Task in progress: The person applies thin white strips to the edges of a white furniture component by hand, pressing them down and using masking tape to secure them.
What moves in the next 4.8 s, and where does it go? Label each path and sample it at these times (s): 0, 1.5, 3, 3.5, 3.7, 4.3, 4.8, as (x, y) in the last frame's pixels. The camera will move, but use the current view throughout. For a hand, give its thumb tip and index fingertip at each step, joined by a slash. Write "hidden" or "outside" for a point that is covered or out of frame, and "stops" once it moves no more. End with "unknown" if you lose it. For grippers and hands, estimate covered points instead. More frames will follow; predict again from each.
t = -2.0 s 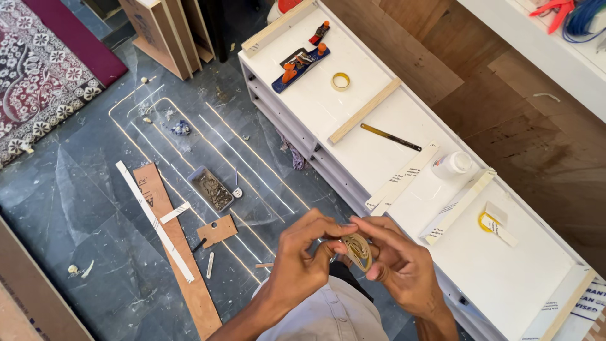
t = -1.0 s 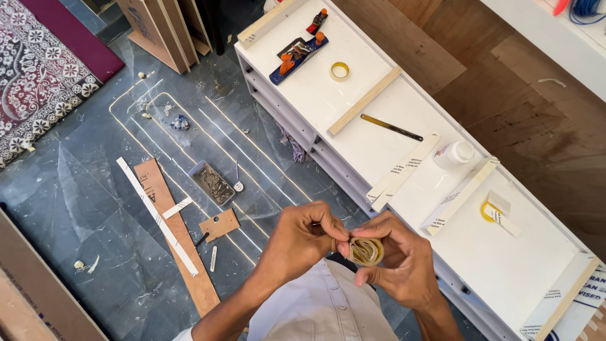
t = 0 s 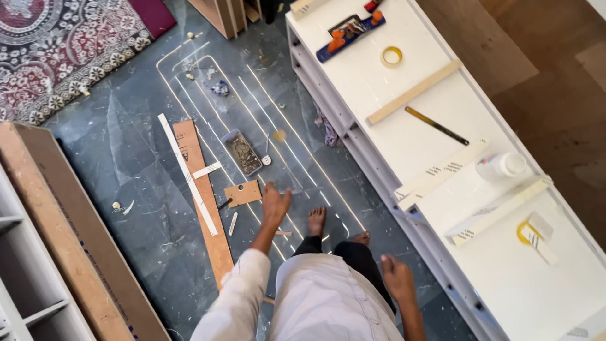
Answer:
crumpled used tape roll: (279, 135) hidden hidden hidden hidden hidden (223, 77)
left hand: (293, 189)/(270, 182) outside outside outside outside outside outside
right hand: (379, 252)/(383, 254) outside outside outside outside outside outside

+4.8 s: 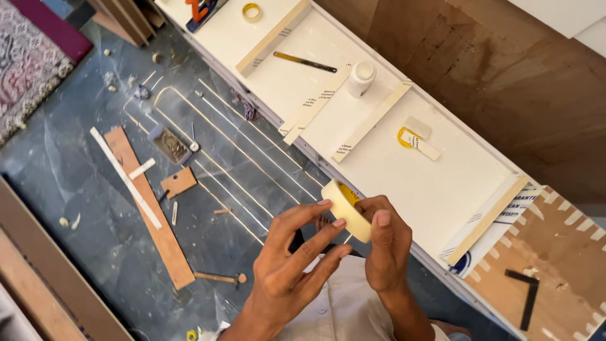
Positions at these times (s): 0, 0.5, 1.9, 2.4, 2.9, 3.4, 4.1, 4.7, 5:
cream masking tape roll with yellow core: (347, 209) (330, 81) (329, 84) (389, 164) (417, 193) (396, 175) (389, 165) (392, 170) (402, 166)
piece of masking tape: hidden hidden hidden (373, 138) (392, 158) (369, 160) (367, 155) (376, 157) (381, 162)
left hand: (347, 249)/(339, 220) (295, 99)/(290, 71) (306, 79)/(309, 69) (363, 116)/(363, 119) (373, 125)/(375, 129) (383, 163)/(371, 143) (375, 145)/(358, 136) (383, 145)/(371, 130) (385, 150)/(375, 141)
right hand: (385, 212)/(355, 214) (326, 126)/(328, 120) (311, 106)/(325, 101) (384, 168)/(394, 142) (415, 186)/(411, 177) (386, 167)/(390, 160) (384, 164)/(384, 155) (388, 159)/(388, 162) (396, 160)/(398, 160)

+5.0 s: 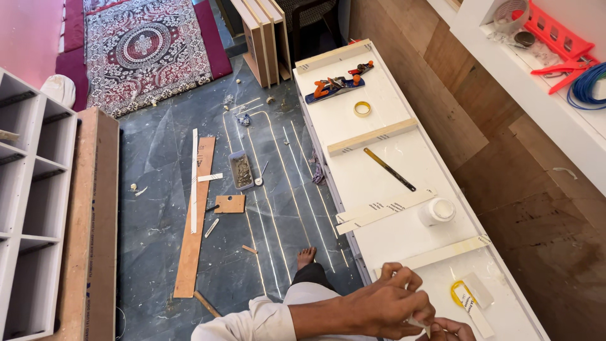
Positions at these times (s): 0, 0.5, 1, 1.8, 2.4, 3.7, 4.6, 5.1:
cream masking tape roll with yellow core: (442, 329) (465, 332) (488, 336) (482, 324) (482, 324) (482, 324) (455, 306) (439, 317)
piece of masking tape: (417, 323) (410, 317) (448, 247) (494, 241) (500, 240) (493, 241) hidden hidden
left hand: (421, 332)/(413, 319) (415, 337)/(413, 309) (443, 246)/(439, 244) (493, 232)/(486, 227) (498, 226)/(487, 223) (500, 229)/(485, 224) (471, 296)/(480, 291) (449, 271)/(450, 269)
right hand: (438, 319)/(441, 320) (422, 337)/(422, 327) (466, 327)/(487, 326) (512, 262)/(507, 260) (511, 252)/(508, 255) (493, 264)/(475, 270) (451, 318)/(456, 316) (439, 307)/(456, 305)

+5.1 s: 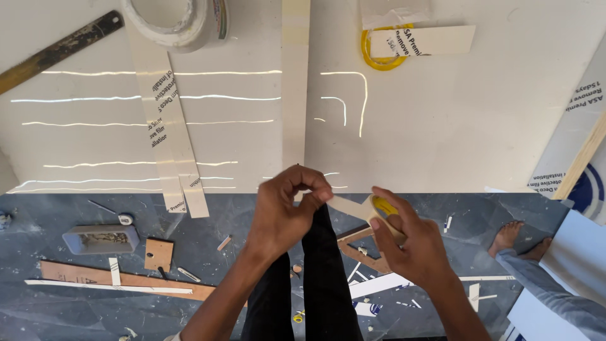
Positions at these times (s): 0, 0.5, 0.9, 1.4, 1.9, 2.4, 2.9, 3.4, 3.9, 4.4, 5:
cream masking tape roll with yellow core: (386, 216) (367, 216) (373, 207) (363, 234) (408, 141) (406, 143) (406, 143) (406, 143) (406, 143) (406, 143) (362, 195)
piece of masking tape: (347, 206) (342, 208) (337, 210) (329, 191) (320, 170) (311, 131) (300, 69) (305, 63) (302, 60) hidden hidden
left hand: (328, 190)/(325, 188) (352, 214)/(350, 195) (349, 211)/(343, 200) (351, 234)/(336, 228) (321, 193)/(300, 179) (294, 142)/(275, 129) (282, 63)/(273, 67) (287, 56)/(284, 60) (282, 52)/(269, 56) (312, 60)/(265, 27) (348, 187)/(345, 182)
right hand: (374, 222)/(380, 189) (361, 219)/(360, 186) (356, 224)/(357, 190) (362, 221)/(358, 221) (384, 156)/(394, 134) (346, 126)/(342, 125) (328, 65)/(325, 71) (326, 59)/(316, 69) (322, 73)/(323, 96) (396, 175)/(405, 158) (364, 218)/(363, 201)

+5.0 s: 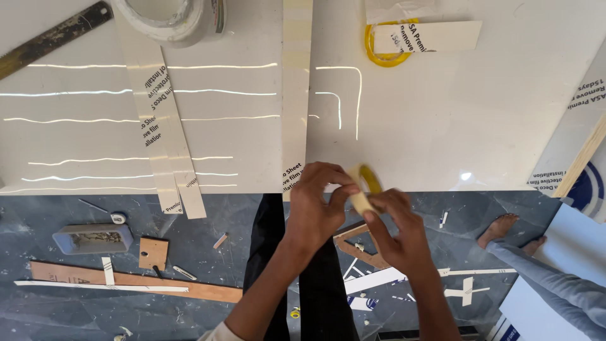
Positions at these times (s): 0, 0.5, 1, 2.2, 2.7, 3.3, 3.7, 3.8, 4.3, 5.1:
cream masking tape roll with yellow core: (364, 190) (377, 212) (357, 226) (397, 133) (389, 135) stops
piece of masking tape: hidden (333, 202) (311, 218) (286, 163) (287, 144) (294, 80) (296, 83) (296, 83) (296, 81) (289, 75)
left hand: (350, 183)/(347, 178) (330, 208)/(314, 192) (329, 219)/(324, 209) (291, 188)/(264, 191) (290, 156)/(263, 159) (273, 77)/(263, 81) (273, 78)/(262, 84) (273, 78)/(263, 85) (281, 74)/(278, 85) (291, 70)/(261, 66)
right hand: (367, 215)/(365, 197) (364, 210)/(361, 198) (345, 226)/(348, 192) (371, 148)/(395, 122) (321, 139)/(320, 137) (325, 77)/(322, 81) (327, 82)/(323, 87) (326, 83)/(323, 88) (315, 80)/(311, 87) (349, 106)/(345, 122)

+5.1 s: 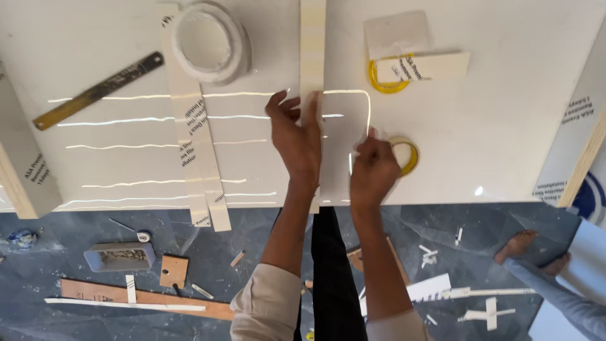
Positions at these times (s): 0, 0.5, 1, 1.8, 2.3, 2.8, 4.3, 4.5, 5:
cream masking tape roll with yellow core: (401, 156) (395, 157) (371, 229) (370, 220) (362, 242) (403, 149) stops
piece of masking tape: hidden hidden (353, 209) (337, 231) (327, 248) (301, 189) (313, 128) (311, 131) (313, 125)
left hand: (313, 98)/(285, 94) (352, 130)/(324, 101) (345, 203)/(339, 202) (355, 232)/(351, 218) (353, 239)/(322, 236) (304, 210)/(285, 206) (297, 122)/(301, 132) (299, 121)/(300, 141) (326, 125)/(287, 108)
right hand: (364, 129)/(360, 144) (383, 179)/(392, 170) (384, 247)/(387, 200) (365, 237)/(363, 213) (368, 217)/(361, 212) (382, 166)/(404, 144) (327, 123)/(325, 132) (324, 123)/(320, 141) (391, 176)/(406, 155)

